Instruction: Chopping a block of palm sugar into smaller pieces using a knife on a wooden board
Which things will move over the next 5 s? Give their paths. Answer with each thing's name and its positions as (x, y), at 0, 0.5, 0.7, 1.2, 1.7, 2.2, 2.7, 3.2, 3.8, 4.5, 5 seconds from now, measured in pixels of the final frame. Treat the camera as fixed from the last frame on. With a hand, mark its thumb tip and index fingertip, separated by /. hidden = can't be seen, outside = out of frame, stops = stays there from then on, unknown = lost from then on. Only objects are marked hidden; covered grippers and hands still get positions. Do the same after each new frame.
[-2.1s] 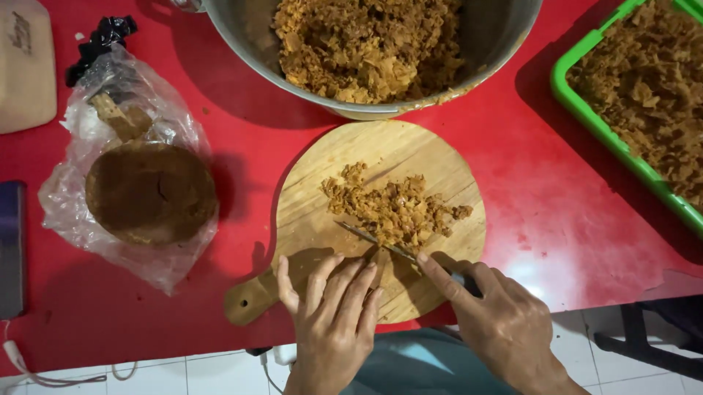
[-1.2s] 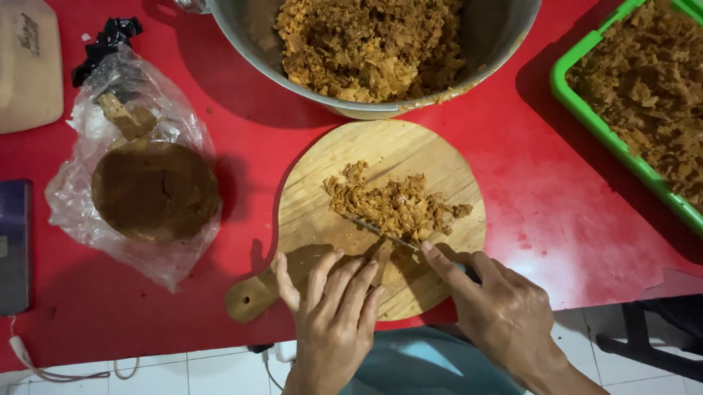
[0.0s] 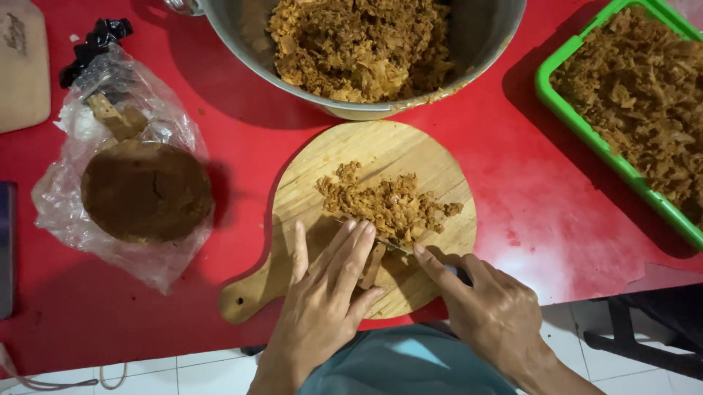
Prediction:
left hand: (382, 285)/(371, 231) (386, 292)/(369, 232) (384, 289)/(364, 227) (384, 290)/(363, 227) (380, 291)/(361, 232) (382, 291)/(363, 234) (383, 294)/(363, 233) (380, 290)/(361, 230) (381, 305)/(361, 231) (374, 298)/(360, 236) (374, 290)/(356, 231)
right hand: (466, 279)/(420, 250) (471, 278)/(419, 253) (466, 278)/(417, 252) (463, 276)/(414, 253) (464, 279)/(415, 254) (461, 278)/(418, 257) (467, 280)/(415, 253) (459, 282)/(414, 253) (459, 281)/(413, 254) (463, 278)/(415, 258) (457, 286)/(408, 258)

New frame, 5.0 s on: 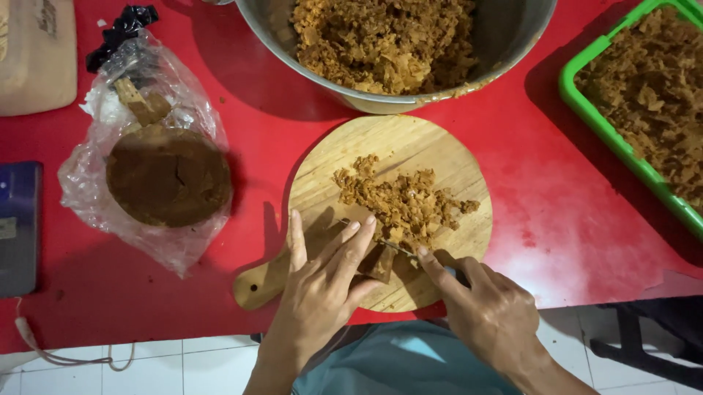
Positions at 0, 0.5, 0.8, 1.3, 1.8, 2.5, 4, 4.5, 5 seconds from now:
left hand: (386, 284)/(373, 223) (389, 283)/(369, 228) (388, 292)/(370, 225) (388, 282)/(365, 225) (383, 279)/(366, 231) (380, 278)/(364, 236) (381, 279)/(359, 233) (383, 282)/(368, 247) (386, 283)/(369, 240)

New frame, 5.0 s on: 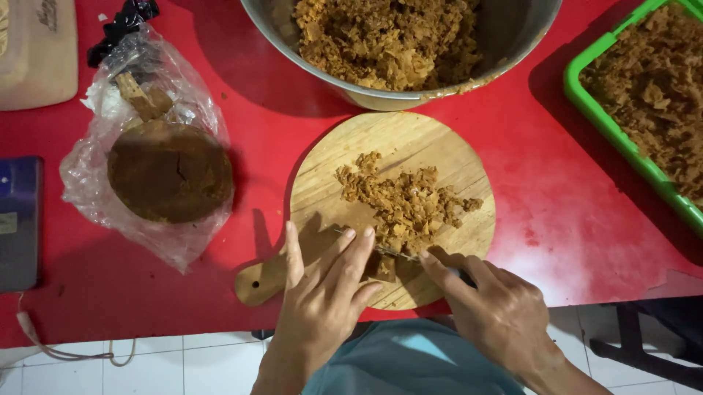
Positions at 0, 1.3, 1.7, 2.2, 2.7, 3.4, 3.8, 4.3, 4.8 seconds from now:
left hand: (387, 280)/(371, 237) (382, 274)/(371, 235) (378, 275)/(374, 246) (386, 279)/(367, 235) (376, 275)/(364, 242) (383, 280)/(364, 247) (379, 277)/(356, 236) (383, 287)/(367, 255) (380, 277)/(356, 235)
right hand: (464, 274)/(426, 260) (463, 275)/(426, 260) (461, 279)/(421, 264) (463, 284)/(423, 260) (458, 277)/(421, 264) (449, 281)/(421, 265) (456, 280)/(422, 269) stops

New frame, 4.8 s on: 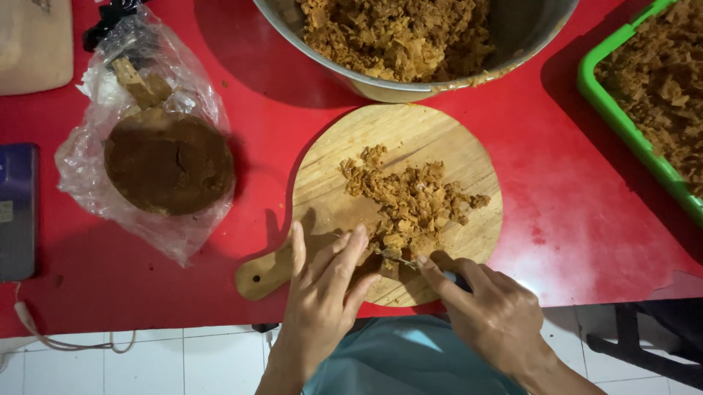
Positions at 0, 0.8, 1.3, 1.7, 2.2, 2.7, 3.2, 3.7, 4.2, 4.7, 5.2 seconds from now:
left hand: (382, 273)/(360, 231) (381, 275)/(364, 240) (388, 282)/(374, 254) (381, 271)/(363, 238) (392, 282)/(376, 252) (387, 277)/(374, 247) (387, 276)/(373, 247) (386, 274)/(378, 248) (385, 271)/(371, 233) (386, 279)/(374, 255) (383, 271)/(370, 242)

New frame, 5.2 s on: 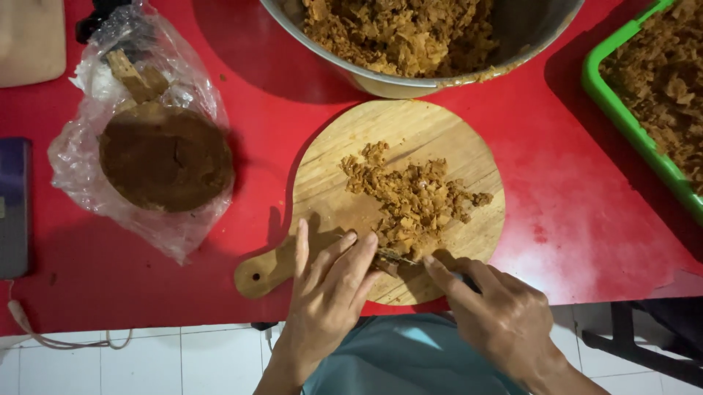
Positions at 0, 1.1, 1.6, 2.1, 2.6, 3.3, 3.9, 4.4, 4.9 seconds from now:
dark-handled kitchen knife: (411, 261) (412, 272) (410, 261) (409, 236) (411, 253) (411, 250) (411, 248) (415, 251) (415, 256)
small palm sugar chunk: (386, 267) (386, 271) (387, 268) (384, 247) (388, 249) (390, 250) (390, 250) (390, 250) hidden
left hand: (384, 269)/(372, 240) (388, 276)/(376, 252) (389, 273)/(375, 239) (389, 251)/(366, 231) (386, 262)/(374, 232) (396, 273)/(376, 231) (398, 274)/(371, 226) (404, 280)/(375, 232) (403, 287)/(375, 241)
right hand: (458, 276)/(428, 262) (454, 285)/(429, 272) (449, 283)/(429, 259) (463, 265)/(447, 235) (476, 269)/(426, 256) (478, 269)/(427, 254) (460, 264)/(428, 251) (482, 269)/(431, 255) (488, 271)/(428, 257)

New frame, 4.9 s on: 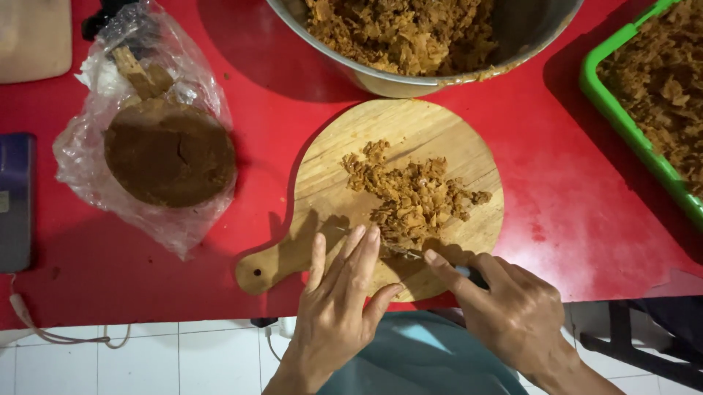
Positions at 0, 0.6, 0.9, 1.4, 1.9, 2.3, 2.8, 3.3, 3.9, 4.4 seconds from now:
left hand: (403, 284)/(375, 238) (395, 277)/(368, 231) (401, 288)/(371, 241) (400, 288)/(370, 244) (396, 286)/(369, 242) (392, 283)/(371, 243) (402, 287)/(376, 237) (395, 288)/(370, 246) (385, 279)/(368, 242) (387, 282)/(366, 247)
right hand: (486, 269)/(427, 255) (444, 271)/(425, 252) (462, 267)/(425, 257) (465, 266)/(424, 259) (464, 270)/(424, 259) (473, 267)/(430, 256) (486, 271)/(429, 255) (463, 274)/(422, 261) (456, 275)/(424, 264) (447, 276)/(423, 268)

